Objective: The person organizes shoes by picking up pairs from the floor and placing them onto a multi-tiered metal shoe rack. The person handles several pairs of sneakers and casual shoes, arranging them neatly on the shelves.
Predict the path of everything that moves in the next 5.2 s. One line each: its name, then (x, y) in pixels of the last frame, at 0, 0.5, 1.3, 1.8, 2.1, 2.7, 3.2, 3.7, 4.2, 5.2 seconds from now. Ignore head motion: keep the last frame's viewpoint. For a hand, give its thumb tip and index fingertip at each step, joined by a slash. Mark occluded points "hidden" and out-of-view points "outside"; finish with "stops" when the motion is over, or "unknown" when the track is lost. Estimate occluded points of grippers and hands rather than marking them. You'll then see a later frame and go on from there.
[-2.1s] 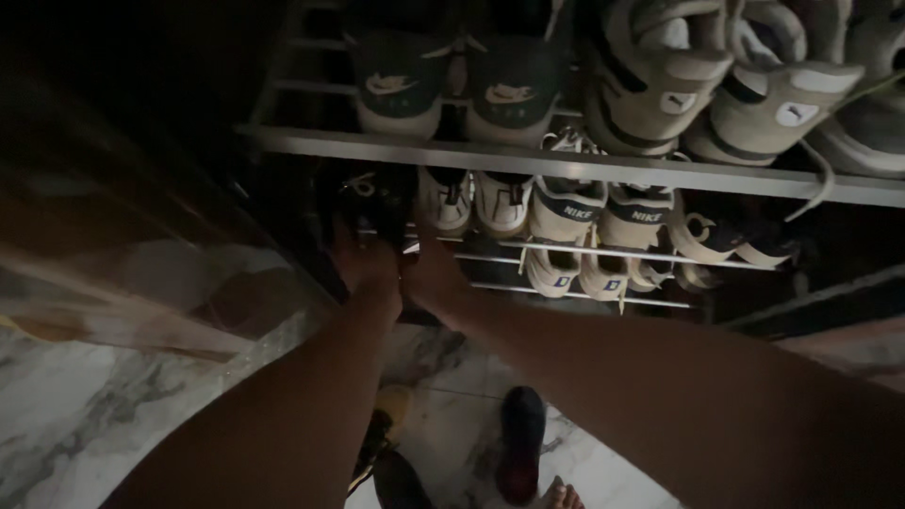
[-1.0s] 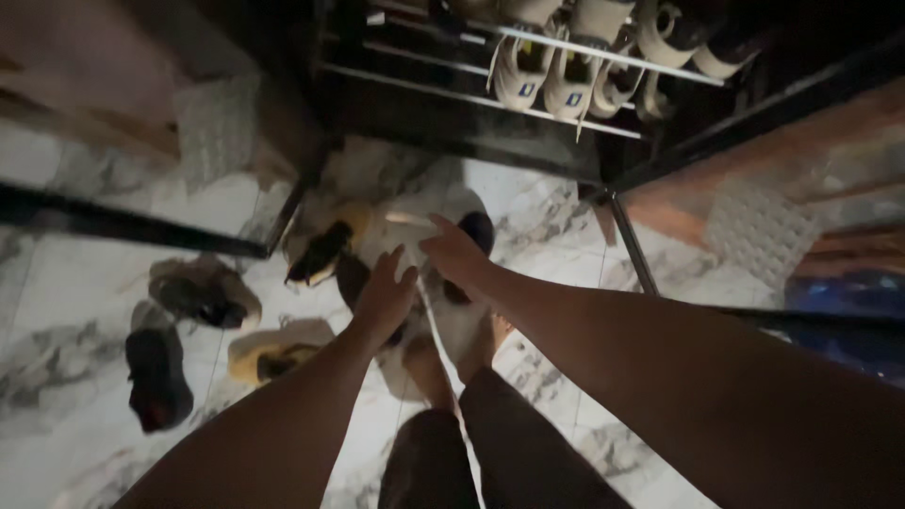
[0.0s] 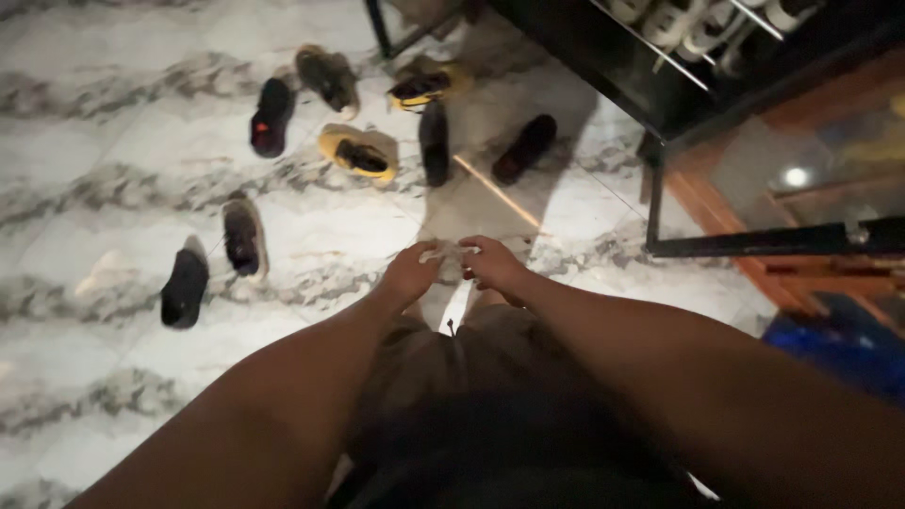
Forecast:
beige knit sneaker: hidden (195, 456) (195, 456) (195, 456) (195, 456) (195, 456) (195, 456) (195, 456) (195, 456) (149, 370)
left hand: (436, 260)/(432, 246) (326, 339)/(333, 325) (305, 400)/(316, 378) (337, 448)/(333, 430) outside outside outside/(3, 460) outside (88, 375)/(102, 371) (67, 380)/(86, 392)
right hand: (464, 258)/(460, 245) (386, 273)/(387, 262) (356, 377)/(358, 358) (332, 458)/(332, 432) outside/(315, 507) outside/(118, 491) outside/(5, 405) outside (65, 359)/(77, 355) (46, 364)/(57, 358)

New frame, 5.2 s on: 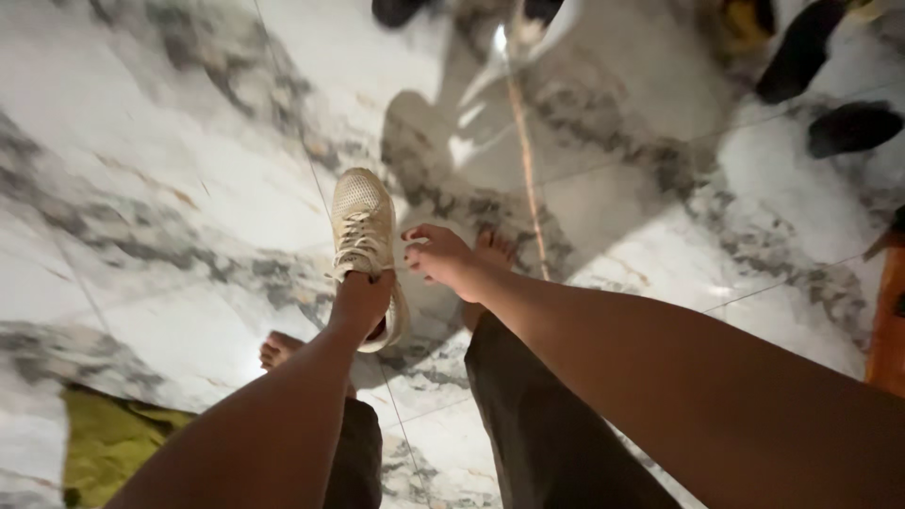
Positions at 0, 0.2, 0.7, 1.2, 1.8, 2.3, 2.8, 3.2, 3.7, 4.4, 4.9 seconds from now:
beige knit sneaker: (365, 252) (353, 246) (306, 227) (282, 233) (337, 134) outside outside outside outside outside outside
left hand: (391, 271)/(378, 283) (379, 276)/(363, 275) (335, 265)/(327, 270) (315, 279)/(316, 272) (357, 162)/(332, 151) outside outside outside outside outside outside
right hand: (408, 253)/(403, 241) (414, 256)/(408, 233) (415, 241)/(412, 207) (449, 228)/(443, 194) (440, 129)/(442, 103) outside outside outside outside outside outside

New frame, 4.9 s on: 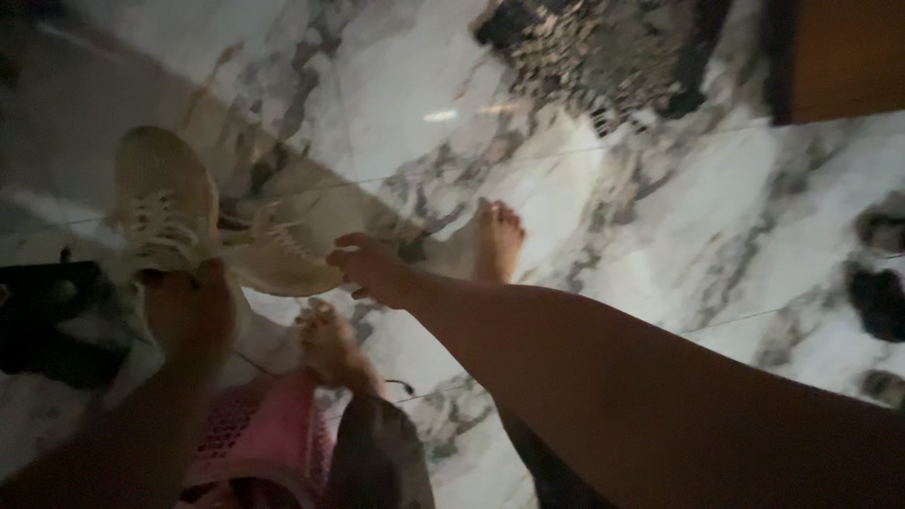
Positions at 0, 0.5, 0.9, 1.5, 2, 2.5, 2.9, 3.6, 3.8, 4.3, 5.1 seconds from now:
beige knit sneaker: (170, 226) (163, 221) (271, 268) (566, 194) outside outside outside outside outside outside outside
beige knit sneaker: (280, 254) (280, 254) (401, 280) (728, 419) outside outside outside outside outside outside outside
left hand: (217, 263)/(191, 281) (198, 254)/(174, 255) (283, 291)/(269, 280) (558, 209)/(545, 194) outside outside outside outside outside outside outside
right hand: (327, 261)/(337, 246) (347, 256)/(359, 253) (492, 253)/(483, 248) (778, 352)/(792, 335) outside outside outside outside outside outside outside

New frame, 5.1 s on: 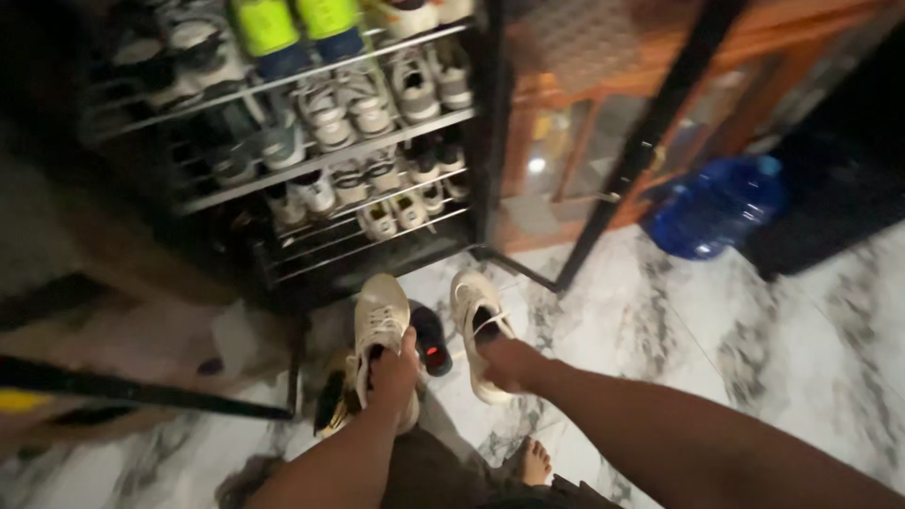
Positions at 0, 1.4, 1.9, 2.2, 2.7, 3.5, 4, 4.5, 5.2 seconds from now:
beige knit sneaker: (383, 344) (319, 275) (313, 268) (317, 262) (322, 259) (313, 249) (336, 249) stops
beige knit sneaker: (482, 334) (382, 267) (361, 248) (362, 244) (360, 242) (355, 238) (369, 237) stops
left hand: (409, 334)/(399, 357) (336, 273)/(336, 281) (322, 253)/(330, 261) (321, 238)/(328, 246) (318, 228)/(322, 235) (323, 228)/(319, 233) (349, 285)/(330, 274) (355, 321)/(333, 307) (356, 337)/(322, 323)
right hand: (487, 381)/(486, 363) (366, 277)/(369, 270) (351, 259)/(351, 260) (349, 256)/(348, 251) (341, 252)/(341, 243) (344, 261)/(331, 233) (368, 296)/(363, 265) (384, 308)/(370, 276) (383, 325)/(362, 293)

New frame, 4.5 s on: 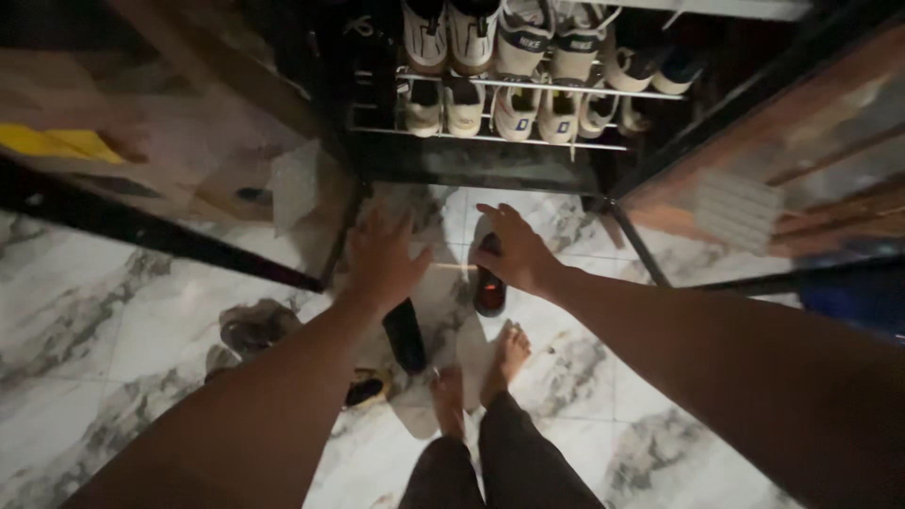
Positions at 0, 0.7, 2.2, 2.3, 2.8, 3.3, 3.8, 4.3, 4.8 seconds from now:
left hand: (427, 251)/(405, 212) (443, 324)/(398, 268) (567, 391)/(544, 280) (549, 398)/(547, 285) (541, 388)/(575, 305) (532, 396)/(563, 320) (527, 422)/(558, 344) (515, 422)/(552, 347) (533, 364)/(546, 292)
right hand: (476, 257)/(480, 203) (483, 311)/(473, 242) (541, 345)/(533, 307) (529, 346)/(526, 321) (529, 355)/(508, 297) (526, 369)/(521, 303) (519, 388)/(510, 351) (510, 392)/(501, 337) (517, 340)/(496, 286)

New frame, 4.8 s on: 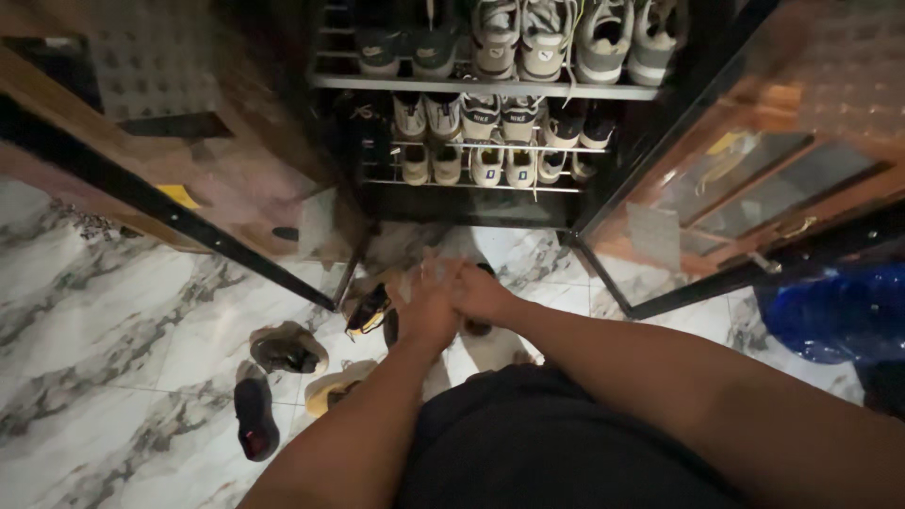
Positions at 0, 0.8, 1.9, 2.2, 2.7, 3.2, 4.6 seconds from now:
dark shoe with red insole: (479, 300) (479, 300) (476, 272) (475, 276) (461, 275) (433, 288) (277, 424)
left hand: (456, 308)/(462, 260) (446, 302)/(437, 266) (456, 326)/(452, 305) (457, 325)/(452, 304) (449, 319)/(447, 297) (433, 335)/(426, 311) (374, 380)/(362, 348)
right hand: (449, 296)/(437, 264) (475, 289)/(477, 268) (473, 320)/(475, 311) (474, 327)/(470, 322) (478, 324)/(474, 314) (457, 336)/(454, 323) (400, 346)/(400, 326)

